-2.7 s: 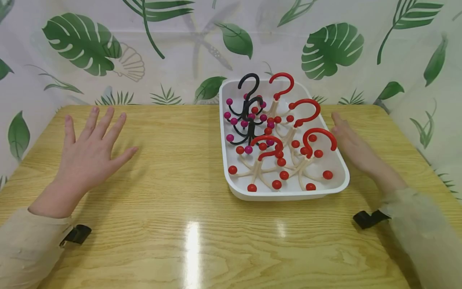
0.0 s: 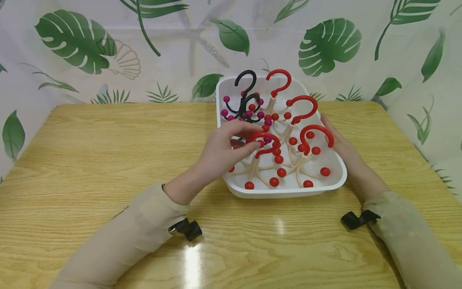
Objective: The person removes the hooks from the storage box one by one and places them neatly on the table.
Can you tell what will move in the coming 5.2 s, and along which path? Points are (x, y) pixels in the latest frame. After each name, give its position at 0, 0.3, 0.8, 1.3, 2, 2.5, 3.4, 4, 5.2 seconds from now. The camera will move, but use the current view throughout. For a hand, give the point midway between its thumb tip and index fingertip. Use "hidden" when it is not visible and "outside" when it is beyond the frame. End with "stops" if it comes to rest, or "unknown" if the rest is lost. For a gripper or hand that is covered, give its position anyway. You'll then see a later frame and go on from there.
beige multi-prong hanger with red hook: (255, 162) (255, 162) (256, 162) (262, 158) (256, 145) (222, 129) (181, 124) (163, 120) (148, 114)
left hand: (266, 139) (267, 139) (274, 137) (282, 130) (275, 110) (237, 92) (189, 93) (171, 91) (154, 85)

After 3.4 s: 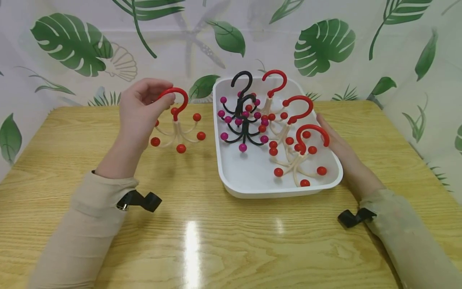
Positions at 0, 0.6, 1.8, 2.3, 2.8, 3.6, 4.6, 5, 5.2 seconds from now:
beige multi-prong hanger with red hook: (177, 125) (160, 121) (145, 116) stops
left hand: (186, 94) (167, 93) (150, 87) (150, 88) (153, 80) (209, 96) (246, 114) stops

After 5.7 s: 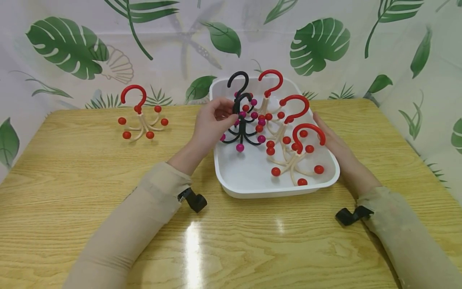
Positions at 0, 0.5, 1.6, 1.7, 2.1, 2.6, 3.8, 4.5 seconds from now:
black multi-prong hanger with magenta tips: (242, 126) (242, 126) (241, 119) (241, 118) (241, 117) (237, 113) (186, 101) (185, 113)
left hand: (243, 113) (243, 113) (243, 105) (243, 105) (244, 101) (240, 96) (187, 79) (186, 94)

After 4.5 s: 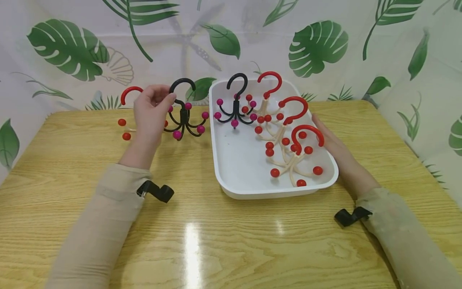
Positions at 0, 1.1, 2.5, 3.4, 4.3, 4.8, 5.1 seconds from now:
left hand: (186, 96) (185, 103) (206, 92) (232, 92) (245, 93) stops

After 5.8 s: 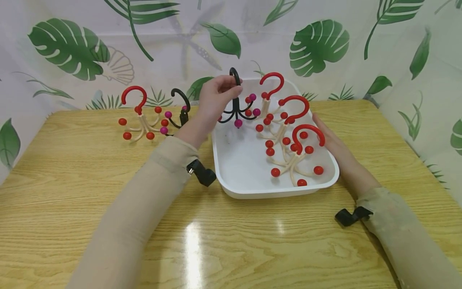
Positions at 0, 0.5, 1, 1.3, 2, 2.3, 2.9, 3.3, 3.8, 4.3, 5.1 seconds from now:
black multi-prong hanger with magenta tips: (236, 102) (235, 100) (230, 110) (217, 116) (168, 136) (149, 143) (138, 143) (136, 143) (135, 143) (135, 147) (135, 148)
left hand: (248, 90) (249, 86) (245, 92) (233, 96) (179, 117) (161, 124) (146, 125) (140, 122) (137, 119) (135, 121) (130, 111)

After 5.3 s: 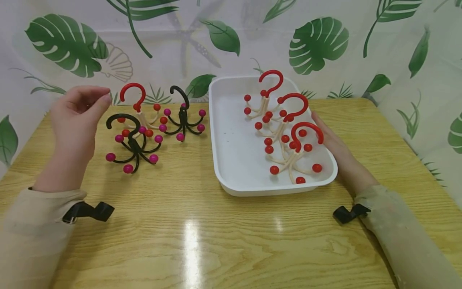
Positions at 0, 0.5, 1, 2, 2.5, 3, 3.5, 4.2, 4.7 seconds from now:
beige multi-prong hanger with red hook: (294, 156) (294, 156) (294, 156) (294, 156) (294, 157) (294, 156) (295, 148) (250, 126) (201, 122)
left hand: (127, 98) (185, 97) (253, 114) (295, 135) (300, 138) (302, 146) (301, 134) (255, 110) (206, 107)

